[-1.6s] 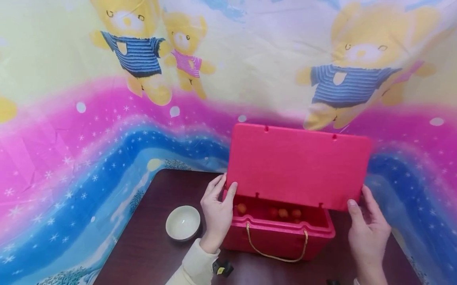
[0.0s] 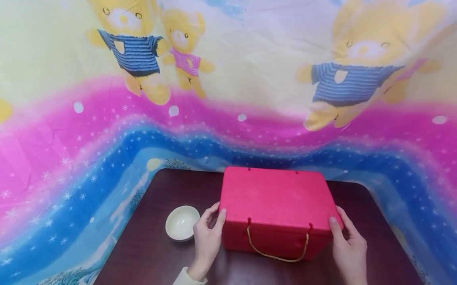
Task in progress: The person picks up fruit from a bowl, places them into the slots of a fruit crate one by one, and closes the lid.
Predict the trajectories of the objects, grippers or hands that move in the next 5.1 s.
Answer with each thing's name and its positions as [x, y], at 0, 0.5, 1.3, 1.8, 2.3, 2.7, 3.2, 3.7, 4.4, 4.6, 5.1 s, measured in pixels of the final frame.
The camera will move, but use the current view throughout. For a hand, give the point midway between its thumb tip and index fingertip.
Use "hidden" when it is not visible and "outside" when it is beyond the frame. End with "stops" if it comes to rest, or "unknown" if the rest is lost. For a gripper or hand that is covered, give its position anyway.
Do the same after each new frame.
left hand: [225, 208] [226, 207] [231, 169] [231, 169] [232, 168] [232, 169] [231, 173] [232, 171] stops
right hand: [338, 211] [339, 212] [331, 179] [327, 178] [328, 178] [327, 178] [328, 180] [327, 178] [324, 173] stops

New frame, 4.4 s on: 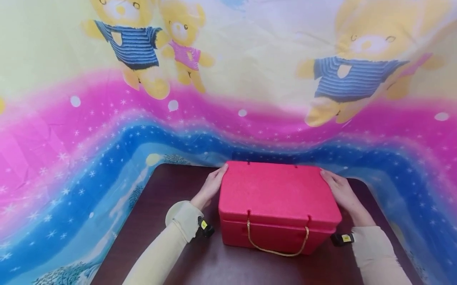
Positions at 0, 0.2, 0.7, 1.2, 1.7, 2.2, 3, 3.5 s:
left hand: [230, 165] [231, 164] [231, 164] [231, 165] [233, 167] [232, 167] [228, 191] unknown
right hand: [325, 170] [326, 169] [326, 171] [327, 172] [326, 172] [329, 174] [336, 204] unknown

